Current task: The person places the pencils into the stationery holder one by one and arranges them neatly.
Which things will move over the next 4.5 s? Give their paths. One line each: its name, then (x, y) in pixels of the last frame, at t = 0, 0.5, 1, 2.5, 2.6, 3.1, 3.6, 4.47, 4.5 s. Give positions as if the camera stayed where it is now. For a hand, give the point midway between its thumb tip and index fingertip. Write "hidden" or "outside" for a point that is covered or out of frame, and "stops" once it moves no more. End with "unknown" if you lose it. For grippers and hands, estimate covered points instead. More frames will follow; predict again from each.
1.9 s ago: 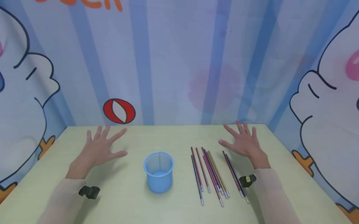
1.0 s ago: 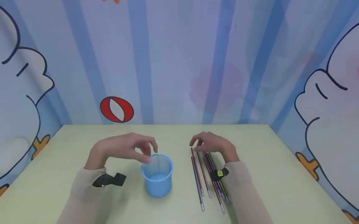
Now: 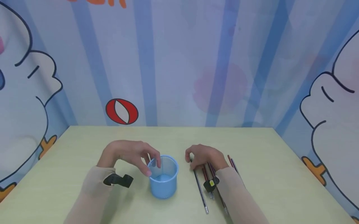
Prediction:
blue plastic pencil holder: (163, 177) (164, 177) (168, 176) (172, 176) stops
dark blue striped pencil: (200, 186) (194, 175) (196, 139) (168, 161) stops
red striped pencil: (206, 175) (206, 175) (206, 175) (206, 175) (206, 175) (206, 174) (200, 151) (173, 152) (173, 154)
right hand: (190, 161) (185, 148) (200, 116) (193, 146) (195, 150) (194, 155) (193, 127) (172, 130) (171, 131)

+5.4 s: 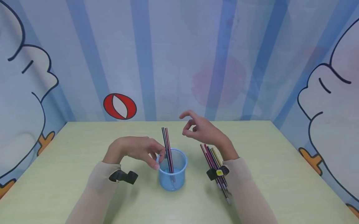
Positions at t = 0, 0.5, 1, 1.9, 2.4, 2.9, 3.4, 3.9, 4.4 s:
red striped pencil: (210, 167) (210, 167) (208, 166) (198, 136) (185, 134) (174, 155) stops
right hand: (181, 125) (197, 139) (196, 147) (196, 112) (187, 111) (171, 131) (176, 127) (198, 135) (201, 150)

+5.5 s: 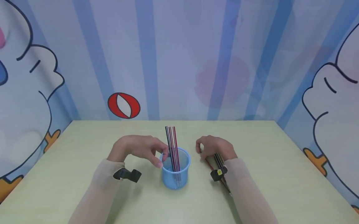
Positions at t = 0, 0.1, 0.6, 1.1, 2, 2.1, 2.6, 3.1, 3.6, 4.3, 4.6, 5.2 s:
red striped pencil: (216, 174) (214, 171) (207, 155) (200, 133) (179, 152) (178, 153) (178, 153) (178, 153) (178, 153) (178, 153) (178, 153) hidden
red striped pencil: (219, 166) (219, 166) (219, 166) (219, 166) (219, 166) (219, 166) (219, 166) (219, 166) (210, 162) (197, 128) (188, 133) (179, 150)
right hand: (199, 151) (197, 149) (198, 128) (206, 106) (178, 127) (180, 125) (198, 132) (205, 147) (197, 145) (201, 105) (190, 111) (185, 122)

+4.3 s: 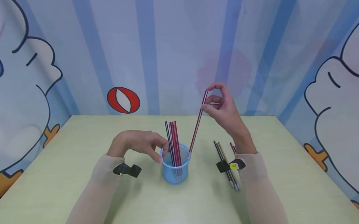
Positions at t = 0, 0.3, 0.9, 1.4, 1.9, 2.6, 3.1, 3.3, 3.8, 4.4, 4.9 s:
red striped pencil: (198, 124) (189, 129) (179, 146) stops
dark blue striped pencil: (224, 164) (224, 164) (224, 164) (224, 164) (224, 164) (213, 147) (204, 123) (193, 124) (172, 149) stops
right hand: (202, 100) (191, 106) (185, 117) (203, 124) (208, 140) (202, 122) (213, 97) (202, 99) (171, 124) (194, 119) (210, 141)

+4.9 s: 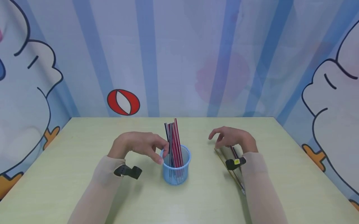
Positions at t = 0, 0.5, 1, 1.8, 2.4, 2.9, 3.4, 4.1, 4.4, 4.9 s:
gold pencil: (229, 171) (217, 166) (216, 164) (207, 126) (180, 147) (180, 149) (180, 149) (180, 149) hidden hidden
gold pencil: (231, 166) (231, 166) (231, 166) (231, 166) (231, 166) (231, 166) (231, 166) (228, 165) (217, 160) (201, 137)
right hand: (210, 142) (203, 149) (199, 147) (215, 100) (177, 121) (185, 119) (211, 138) (211, 145) (201, 139) (204, 112)

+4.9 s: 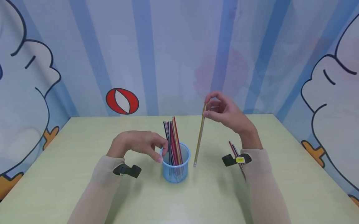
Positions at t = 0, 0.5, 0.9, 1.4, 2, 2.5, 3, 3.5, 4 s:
gold pencil: (200, 134) (193, 130) (181, 147) stops
red striped pencil: (240, 163) (240, 163) (240, 163) (240, 163) (240, 163) (233, 163) (218, 152) (207, 128) (188, 141)
right hand: (203, 110) (198, 106) (178, 123) (192, 121) (222, 136) (215, 141) (205, 126) (214, 102) (188, 113)

